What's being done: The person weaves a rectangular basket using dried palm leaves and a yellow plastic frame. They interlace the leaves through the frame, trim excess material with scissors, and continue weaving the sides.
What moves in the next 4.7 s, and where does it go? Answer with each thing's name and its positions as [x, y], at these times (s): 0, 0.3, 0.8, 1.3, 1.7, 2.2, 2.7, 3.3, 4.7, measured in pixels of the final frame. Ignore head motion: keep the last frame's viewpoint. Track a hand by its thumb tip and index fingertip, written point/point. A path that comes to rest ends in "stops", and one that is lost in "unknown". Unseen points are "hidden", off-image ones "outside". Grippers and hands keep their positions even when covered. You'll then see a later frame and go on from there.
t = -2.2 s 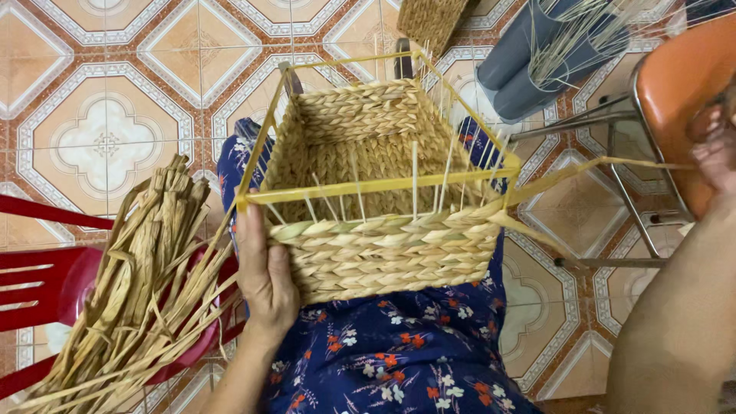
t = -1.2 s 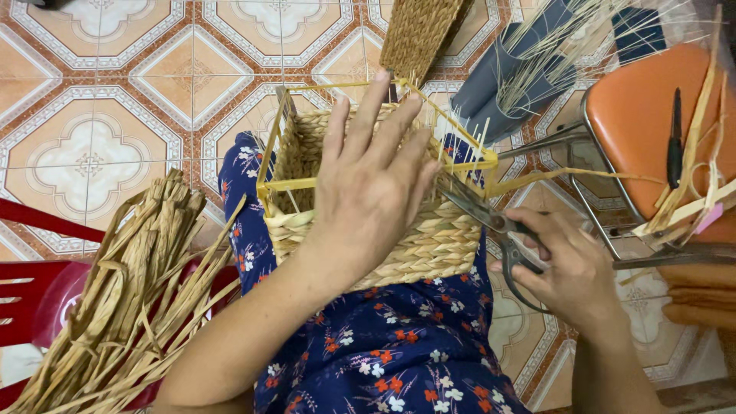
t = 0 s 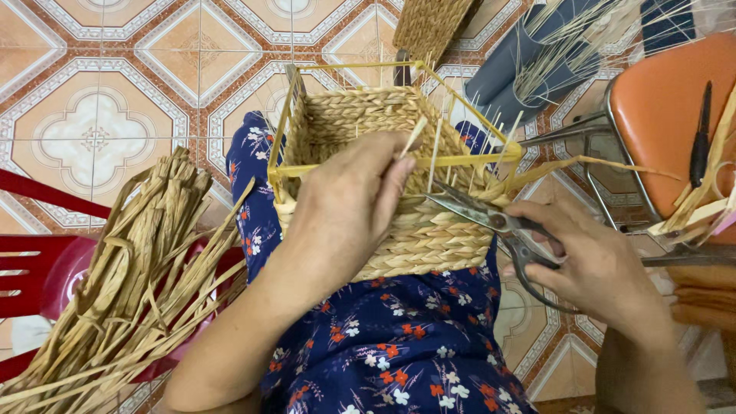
woven basket with yellow frame: [385, 178] [384, 180] [383, 177] [382, 179] [376, 178] [378, 175] [369, 176] [380, 179] [386, 174]
large dark scissors: [503, 225] [486, 219] [487, 221] [495, 229] [463, 220] [461, 219] [482, 236] [441, 213] [408, 271]
thin pale stick offcuts: [412, 138] [438, 160] [438, 163] [378, 123] [347, 186] [385, 183] [345, 166] [371, 180] hidden
left hand: [410, 163]/[410, 142] [438, 186]/[421, 176] [439, 184]/[425, 181] [396, 159]/[392, 163] [362, 194]/[362, 181] [385, 191]/[372, 186] [365, 183]/[350, 189] [364, 175]/[357, 170] [343, 245]/[355, 198]
right hand: [518, 269]/[518, 207] [501, 263]/[493, 201] [506, 259]/[493, 200] [521, 268]/[515, 210] [493, 259]/[476, 201] [492, 261]/[470, 203] [511, 272]/[491, 212] [457, 260]/[450, 195] [421, 282]/[404, 244]

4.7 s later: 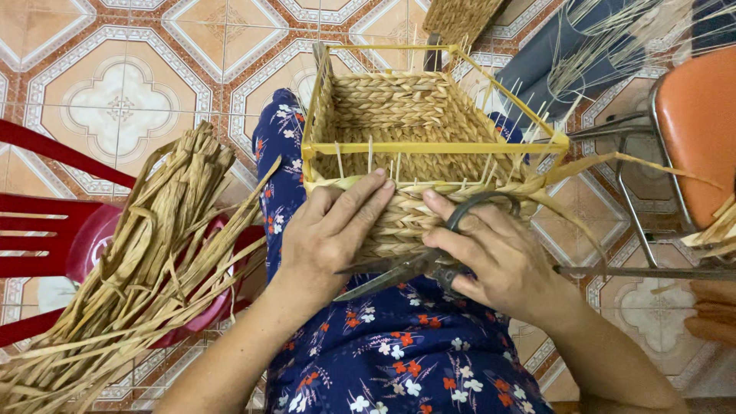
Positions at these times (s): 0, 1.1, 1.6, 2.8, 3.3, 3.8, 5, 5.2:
woven basket with yellow frame: [420, 161] [418, 159] [423, 152] [420, 157] [433, 154] [434, 164] [492, 163] [461, 154]
large dark scissors: [435, 262] [451, 259] [440, 242] [431, 228] [511, 222] [578, 214] [603, 302] [569, 264]
long dried leaf strand: hidden hidden hidden hidden hidden hidden [271, 164] [245, 179]
left hand: [370, 231]/[387, 183] [368, 220]/[390, 176] [363, 220]/[395, 175] [357, 207]/[391, 171] [345, 207]/[383, 174] [347, 207]/[367, 178] [189, 198]/[192, 193] [239, 205]/[225, 185]
right hand: [446, 274]/[434, 234] [471, 287]/[451, 235] [467, 259]/[453, 221] [450, 257]/[444, 202] [493, 246]/[529, 205] [539, 229]/[590, 193] [582, 264]/[596, 266] [547, 248]/[559, 249]

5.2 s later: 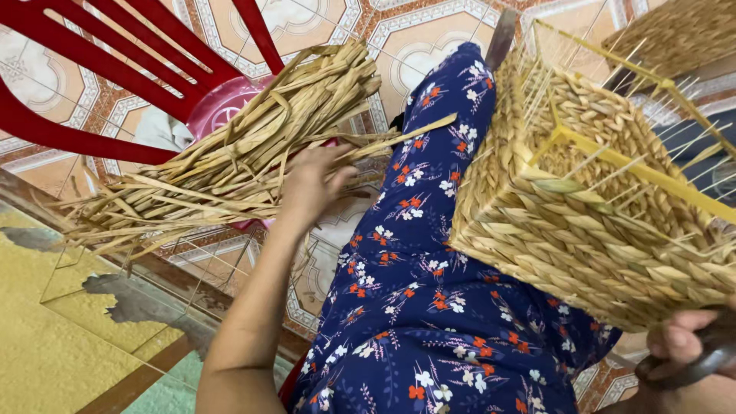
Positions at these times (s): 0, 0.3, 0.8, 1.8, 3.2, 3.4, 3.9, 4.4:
woven basket with yellow frame: [604, 190] [573, 183] [532, 179] [540, 175] [565, 204] [566, 197] [576, 206] [576, 206]
large dark scissors: [696, 356] [676, 324] [640, 285] [639, 272] [663, 241] [638, 240] [577, 258] [557, 248]
long dried leaf strand: [362, 147] [315, 165] [298, 157] [260, 138] [506, 215] [510, 210] [527, 189] [529, 208]
left hand: [352, 173]/[344, 149] [339, 151]/[335, 139] [136, 102]/[138, 102] [252, 143]/[266, 145] [410, 285]/[415, 271] [412, 231]/[426, 210] [539, 209]/[537, 199] [531, 240]/[527, 234]
right hand: [673, 328]/[686, 333] [638, 308]/[682, 292] [593, 278]/[638, 259] [586, 291]/[628, 262] [624, 273]/[632, 215] [600, 282]/[610, 219] [539, 306]/[561, 233] [516, 298]/[544, 227]

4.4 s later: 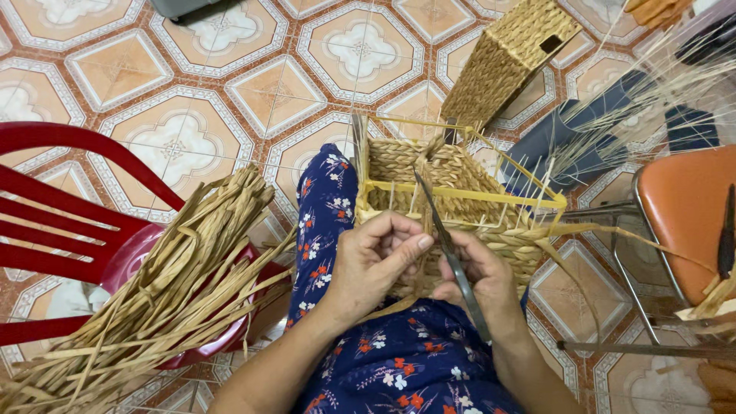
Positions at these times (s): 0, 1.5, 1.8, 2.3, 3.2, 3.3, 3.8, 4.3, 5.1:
large dark scissors: [449, 247] [623, 242] [649, 241] [681, 318] [463, 241] [469, 240] [475, 243] [509, 234] [707, 208]
long dried leaf strand: [425, 224] [475, 218] [472, 207] [297, 308] [406, 275] [373, 297] [367, 323] [380, 324] [384, 234]
left hand: [422, 241]/[421, 238] [294, 208]/[292, 205] [247, 176]/[248, 182] [224, 135]/[220, 147] [386, 190]/[380, 150] [409, 211]/[409, 174] [422, 220]/[432, 220] [423, 227]/[430, 225] [389, 232]/[393, 223]
right hand: [430, 294]/[438, 235] [631, 224]/[667, 213] [600, 229]/[651, 198] [605, 282]/[661, 242] [446, 275]/[462, 225] [449, 275]/[461, 226] [459, 279]/[472, 225] [494, 258]/[510, 212] [695, 209]/[728, 197]

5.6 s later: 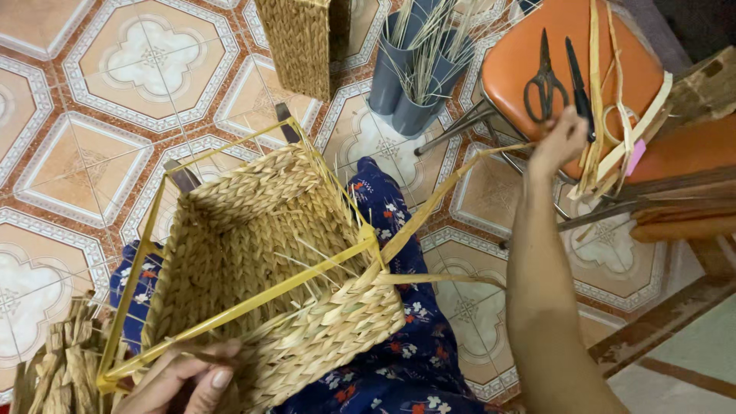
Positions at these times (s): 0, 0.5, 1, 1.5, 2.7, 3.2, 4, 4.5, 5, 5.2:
long dried leaf strand: [224, 366] [229, 366] [249, 388] outside [306, 389] [415, 308] [276, 339] [247, 332] [248, 332] [240, 340]
orange padded stool: [569, 80] [575, 95] [561, 109] [495, 149] [498, 164] stops
left hand: [227, 369]/[226, 355] [234, 369]/[231, 364] [241, 361]/[239, 342] [267, 392]/[265, 382] outside/[323, 406] outside [233, 345]/[226, 342] [223, 347]/[220, 320] [230, 346]/[220, 349] [227, 352]/[213, 364]
right hand: [571, 101]/[559, 113] [581, 150]/[570, 145] [559, 181]/[546, 174] [557, 233]/[562, 211] [329, 275]/[316, 292] [568, 130]/[551, 143] [311, 340]/[312, 332] [260, 326]/[268, 319] [267, 319]/[273, 312] [256, 328]/[256, 322]

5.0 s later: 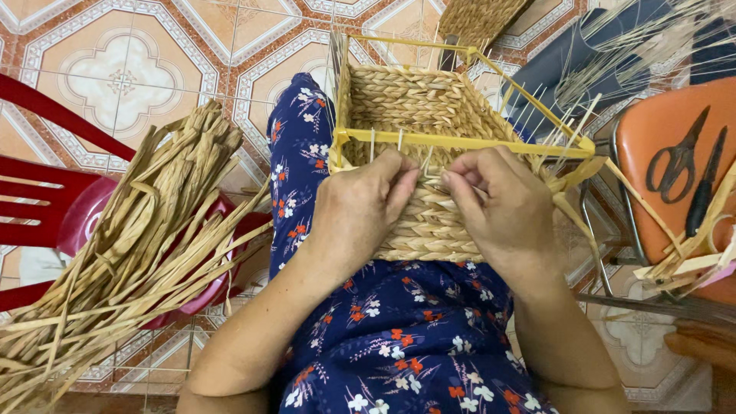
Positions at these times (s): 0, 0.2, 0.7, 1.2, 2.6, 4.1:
long dried leaf strand: [432, 173] [423, 175] [446, 181] [465, 202] [558, 262] [477, 89]
left hand: [418, 172]/[408, 171] [409, 178]/[395, 180] [412, 202]/[423, 183] [433, 177]/[426, 175] [431, 186]/[440, 171] [422, 190]/[433, 166]
right hand: [446, 174]/[457, 170] [436, 175]/[444, 169] [456, 185]/[465, 173] [475, 222]/[478, 217] [668, 221]/[657, 203] [500, 27]/[493, 30]

